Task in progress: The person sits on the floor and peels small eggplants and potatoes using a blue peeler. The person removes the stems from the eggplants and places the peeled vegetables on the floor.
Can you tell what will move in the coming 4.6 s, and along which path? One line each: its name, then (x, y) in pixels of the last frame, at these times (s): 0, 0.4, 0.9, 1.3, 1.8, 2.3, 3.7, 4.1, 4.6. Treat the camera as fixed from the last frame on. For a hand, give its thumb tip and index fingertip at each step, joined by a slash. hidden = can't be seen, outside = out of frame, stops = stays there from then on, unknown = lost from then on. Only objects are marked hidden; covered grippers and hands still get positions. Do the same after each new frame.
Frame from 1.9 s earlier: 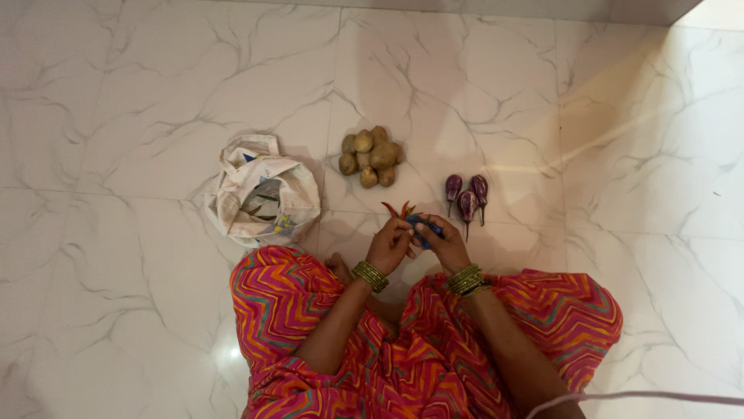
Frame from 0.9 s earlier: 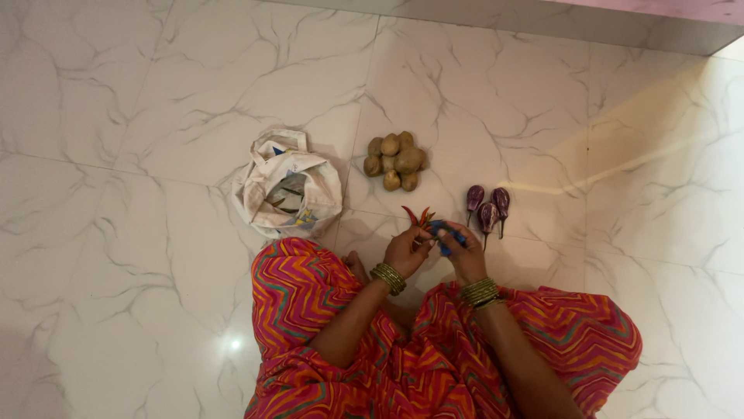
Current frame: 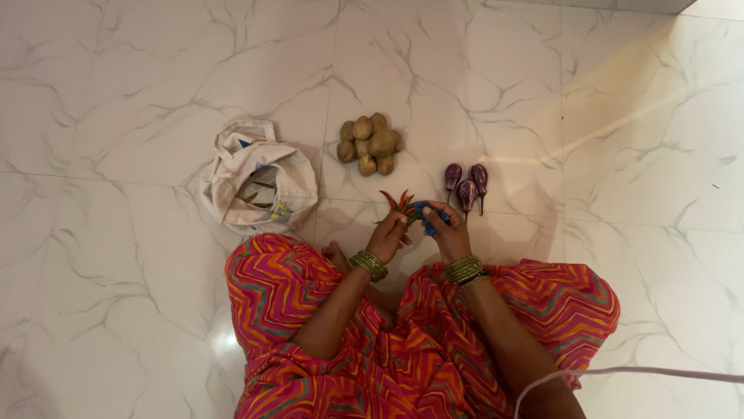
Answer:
small blue cloth: (431, 216) (423, 220) (443, 211) (440, 212) (439, 218) (438, 219) (432, 211) (427, 207) (409, 228)
small chili pepper: (409, 218) (405, 218) (389, 209) hidden hidden hidden hidden hidden hidden
small chili pepper: hidden hidden hidden hidden hidden hidden (408, 216) (405, 212) (394, 232)
left hand: (407, 218)/(407, 226) (409, 221)/(410, 229) (390, 205)/(386, 208) (396, 205)/(386, 208) (274, 192)/(273, 186) (244, 200)/(242, 197) (411, 221)/(416, 219) (399, 214)/(407, 211) (398, 236)/(404, 235)
right hand: (428, 210)/(425, 205) (417, 218)/(416, 210) (443, 201)/(442, 197) (442, 203)/(441, 199) (442, 207)/(440, 204) (439, 210)/(439, 206) (421, 205)/(423, 200) (429, 215)/(427, 199) (419, 247)/(408, 231)

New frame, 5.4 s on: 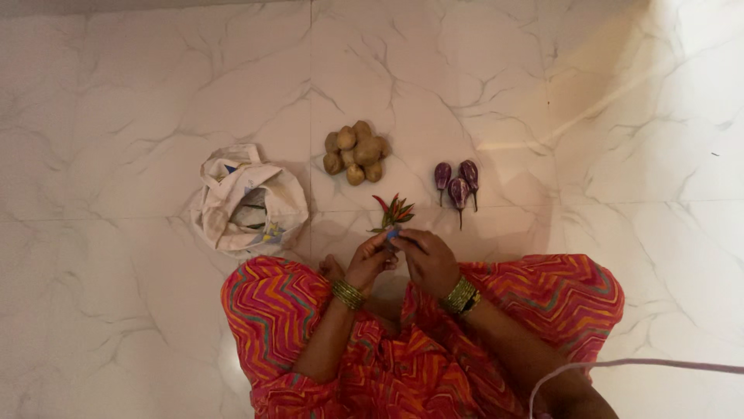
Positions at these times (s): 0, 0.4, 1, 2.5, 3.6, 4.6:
small blue cloth: (394, 235) (398, 229) (410, 247) (415, 238) (440, 218) (433, 226)
small chili pepper: (387, 241) (392, 236) (395, 250) (397, 243) (385, 210) hidden
left hand: (391, 247)/(395, 229) (390, 248)/(392, 228) (402, 255)/(386, 221) (402, 250)/(393, 233) (389, 215)/(380, 216) (255, 235)/(250, 227)
right hand: (408, 250)/(396, 238) (411, 243)/(402, 230) (404, 250)/(398, 240) (414, 234)/(408, 229) (439, 211)/(437, 205) (431, 220)/(431, 215)

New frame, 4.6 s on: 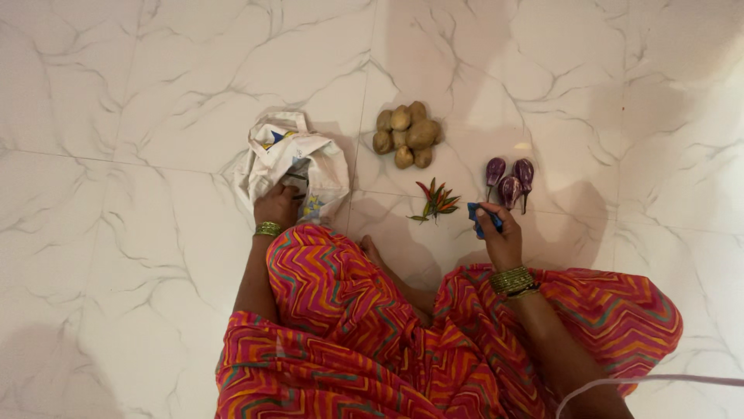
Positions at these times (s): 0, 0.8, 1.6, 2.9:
small blue cloth: (481, 218) (478, 214) (464, 214) (462, 223)
small chili pepper: hidden (402, 196) (440, 220) (443, 223)
left hand: (299, 202)/(296, 193) (398, 200)/(405, 184) (439, 227)/(445, 220) (447, 227)/(444, 227)
right hand: (481, 212)/(480, 206) (471, 218)/(475, 204) (466, 230)/(460, 214) (459, 221)/(453, 215)

